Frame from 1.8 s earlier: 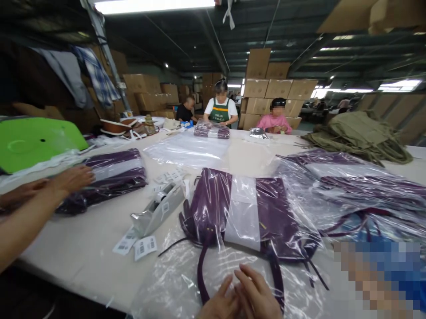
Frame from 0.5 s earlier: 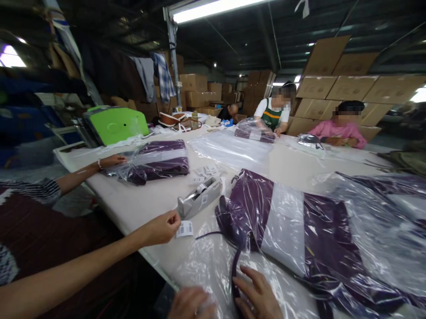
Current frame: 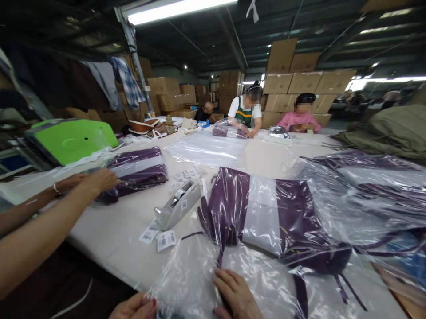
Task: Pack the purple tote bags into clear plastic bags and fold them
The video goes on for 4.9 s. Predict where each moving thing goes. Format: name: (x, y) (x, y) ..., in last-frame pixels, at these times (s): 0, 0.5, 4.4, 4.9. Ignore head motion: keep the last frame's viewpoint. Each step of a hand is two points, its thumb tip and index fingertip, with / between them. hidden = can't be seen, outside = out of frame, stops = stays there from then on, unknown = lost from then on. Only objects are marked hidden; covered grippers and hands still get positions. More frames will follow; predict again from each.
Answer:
purple tote bag in clear plastic bag: (261, 226) (264, 222) (263, 220) (260, 217)

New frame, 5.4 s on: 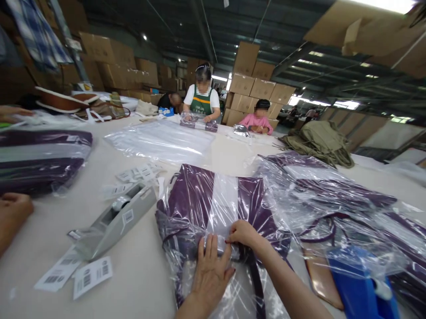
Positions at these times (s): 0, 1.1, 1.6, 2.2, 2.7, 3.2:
right hand: (228, 240)/(234, 240) outside outside (245, 252)/(245, 260) (211, 236)/(211, 232) (204, 242)/(201, 240)

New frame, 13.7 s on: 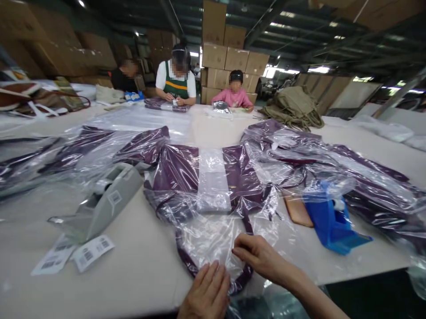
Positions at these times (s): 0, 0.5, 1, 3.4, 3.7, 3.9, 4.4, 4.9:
left hand: (226, 292)/(230, 277) (225, 293)/(228, 277) (218, 295)/(228, 282) (266, 237)/(269, 231) (237, 249)/(234, 227) (232, 232)/(225, 219) (214, 207)/(216, 211) (204, 201)/(207, 206)
right hand: (233, 249)/(237, 260) (231, 248)/(237, 239) (215, 282)/(213, 260) unknown

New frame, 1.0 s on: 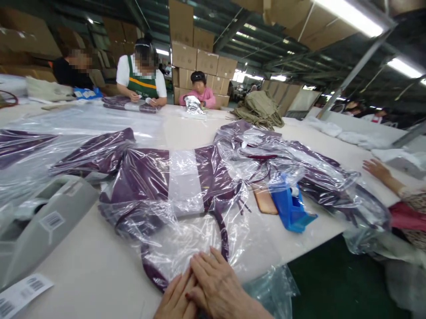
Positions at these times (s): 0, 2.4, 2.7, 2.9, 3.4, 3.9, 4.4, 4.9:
left hand: (193, 303)/(204, 286) (237, 231)/(240, 225) (207, 250)/(206, 228) (203, 234)/(197, 221) (185, 212)/(188, 215) (175, 207)/(179, 211) (176, 208)/(176, 215) (177, 208)/(176, 215)

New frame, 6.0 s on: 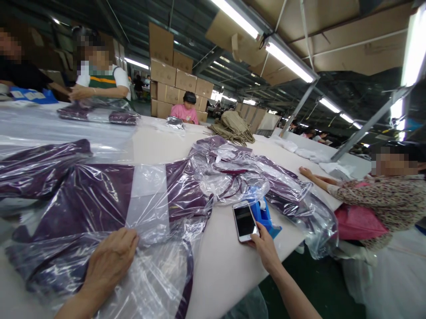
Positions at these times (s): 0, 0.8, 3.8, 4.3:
rose-gold smartphone: hidden (245, 222) (230, 217) (230, 217)

